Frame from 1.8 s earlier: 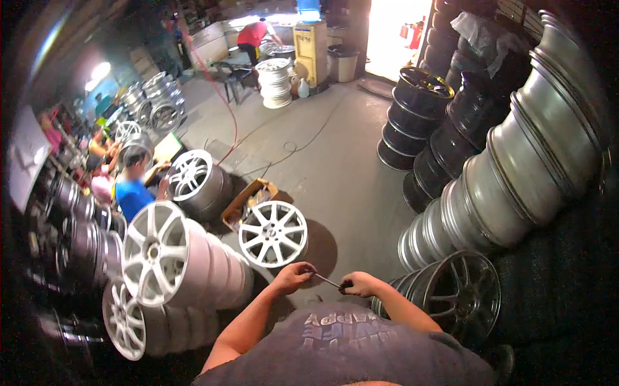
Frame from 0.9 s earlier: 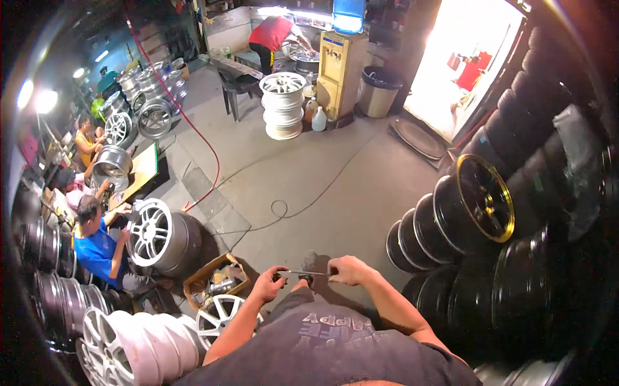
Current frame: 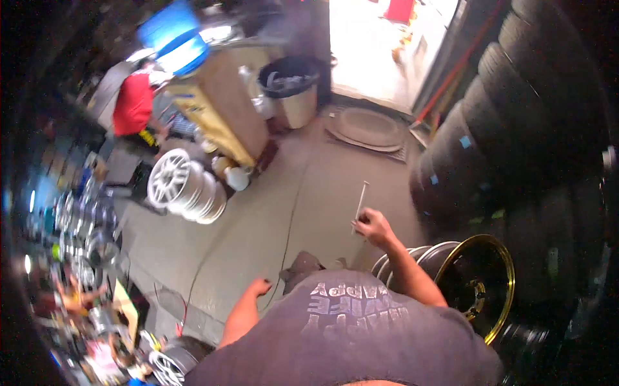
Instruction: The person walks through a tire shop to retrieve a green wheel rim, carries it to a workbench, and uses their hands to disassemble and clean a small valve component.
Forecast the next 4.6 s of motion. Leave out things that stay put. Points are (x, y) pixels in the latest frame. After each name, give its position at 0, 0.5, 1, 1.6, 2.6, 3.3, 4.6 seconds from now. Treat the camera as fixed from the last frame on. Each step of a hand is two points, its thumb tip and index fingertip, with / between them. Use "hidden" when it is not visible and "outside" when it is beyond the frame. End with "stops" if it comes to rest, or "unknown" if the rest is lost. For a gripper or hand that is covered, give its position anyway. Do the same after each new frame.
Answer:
slim metal wrench: (360, 207) (396, 181) (404, 106) (404, 52) (399, 22) (404, 16) outside
left hand: (273, 285)/(269, 286) (291, 185)/(288, 188) (338, 85)/(335, 87) (355, 59)/(355, 63) (360, 25)/(357, 28) (362, 4)/(361, 5) outside
right hand: (354, 222)/(359, 223) (398, 193)/(400, 195) (415, 153)/(415, 157) (403, 55)/(404, 56) (399, 23)/(398, 24) (401, 16)/(402, 17) outside

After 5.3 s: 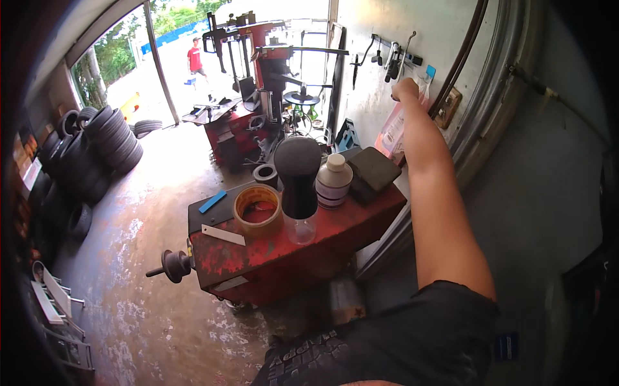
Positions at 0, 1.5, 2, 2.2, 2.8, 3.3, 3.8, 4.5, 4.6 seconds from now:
grey door with stickers: (522, 241) (499, 330) (529, 276) (529, 276) (529, 276) (543, 259) (508, 261) (494, 289) (497, 289)
left hand: (248, 365)/(246, 366) (340, 354)/(339, 349) (397, 373)/(397, 370) (408, 359)/(406, 357) (516, 332)/(517, 330) (517, 319)/(522, 314) (493, 329)/(494, 324) (482, 326)/(476, 322) (486, 323)/(478, 321)
right hand: (396, 90)/(399, 90) outside outside/(460, 384) outside/(433, 383) (474, 380)/(471, 377) (508, 358)/(506, 357) (515, 337)/(513, 334) (517, 347)/(515, 348) (527, 335)/(525, 337)

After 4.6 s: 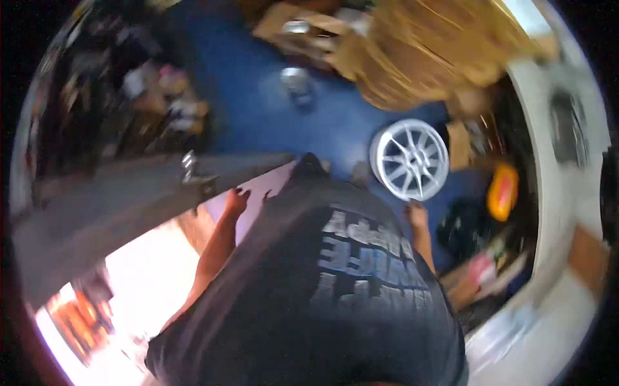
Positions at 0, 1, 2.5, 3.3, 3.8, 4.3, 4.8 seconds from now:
grey door with stickers: (126, 198) (125, 238) (180, 229) (179, 230) (187, 231) (175, 223) (171, 228)
left hand: (248, 191)/(239, 186) (242, 216)/(238, 232) (281, 244)/(274, 249) (273, 244)/(273, 247) (288, 245)/(282, 249) (271, 250)/(270, 250) (267, 252)/(268, 256)
right hand: (410, 202)/(406, 204) (403, 124)/(401, 121) (151, 97)/(149, 98) (156, 102)/(155, 103) (143, 94)/(141, 95) (148, 75)/(149, 77) (147, 68)/(147, 73)

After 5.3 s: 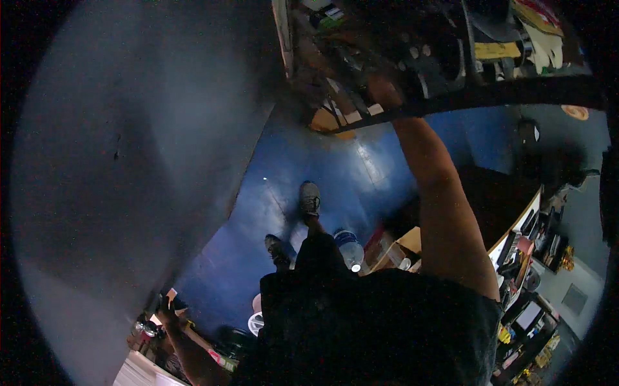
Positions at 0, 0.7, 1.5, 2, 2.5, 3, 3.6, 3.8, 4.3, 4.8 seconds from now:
grey door with stickers: (131, 164) (121, 177) (67, 251) stops
small chrome valve stems: hidden hidden (223, 354) (216, 369) (213, 375) (219, 370) (235, 385) outside (249, 380) (264, 381)
left hand: (166, 299)/(160, 291) (162, 295)/(161, 293) (209, 356)/(218, 347) (218, 371)/(212, 365) (211, 369)/(206, 367) (213, 371)/(212, 368) (232, 385)/(233, 383) outside (246, 380)/(247, 378) (260, 379)/(263, 378)
right hand: (369, 76)/(371, 71) (401, 92)/(393, 92) (215, 357)/(220, 349) (209, 376)/(216, 373) (209, 383)/(209, 382) (191, 349)/(189, 346) (203, 360)/(202, 356) (208, 354)/(206, 350) (222, 368)/(220, 363) (241, 360)/(234, 353)

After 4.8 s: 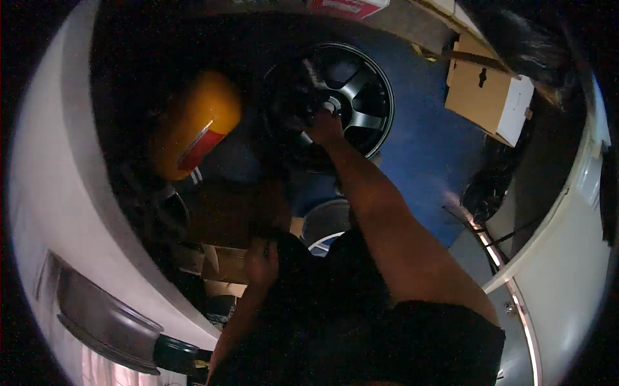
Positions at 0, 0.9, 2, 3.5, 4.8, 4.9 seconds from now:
grey door with stickers: (493, 323) (493, 323) (493, 323) (497, 326) (480, 358) (480, 358)
dark green wheel rim: (329, 106) (374, 237) (532, 279) (544, 290) (552, 273) (553, 271)
left hand: (273, 243)/(268, 241) (287, 244)/(304, 240) (539, 314)/(542, 301) (553, 313)/(551, 307) (559, 302)/(561, 289) (561, 299)/(562, 288)
right hand: (295, 125)/(315, 102) (477, 256)/(449, 229) (516, 321)/(520, 306) (507, 301)/(506, 300) (530, 304)/(534, 295) (538, 301)/(540, 290)

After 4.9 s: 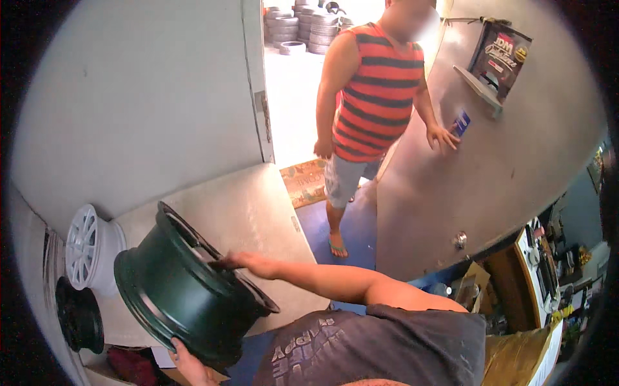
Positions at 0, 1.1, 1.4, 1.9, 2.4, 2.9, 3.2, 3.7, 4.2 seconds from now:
dark green wheel rim: (192, 288) (192, 290) (205, 255) (329, 151) (351, 119) (326, 88) (306, 80) (263, 79) (221, 84)
left hand: (170, 339)/(172, 331) (188, 349)/(176, 358) (202, 326)/(212, 330) (317, 195)/(317, 198) (331, 129)/(335, 134) (311, 89)/(314, 93) (291, 82)/(293, 86) (256, 78)/(258, 81) (216, 80)/(216, 85)
right hand: (230, 255)/(222, 264) (204, 252)/(198, 267) (231, 225)/(222, 240) unknown

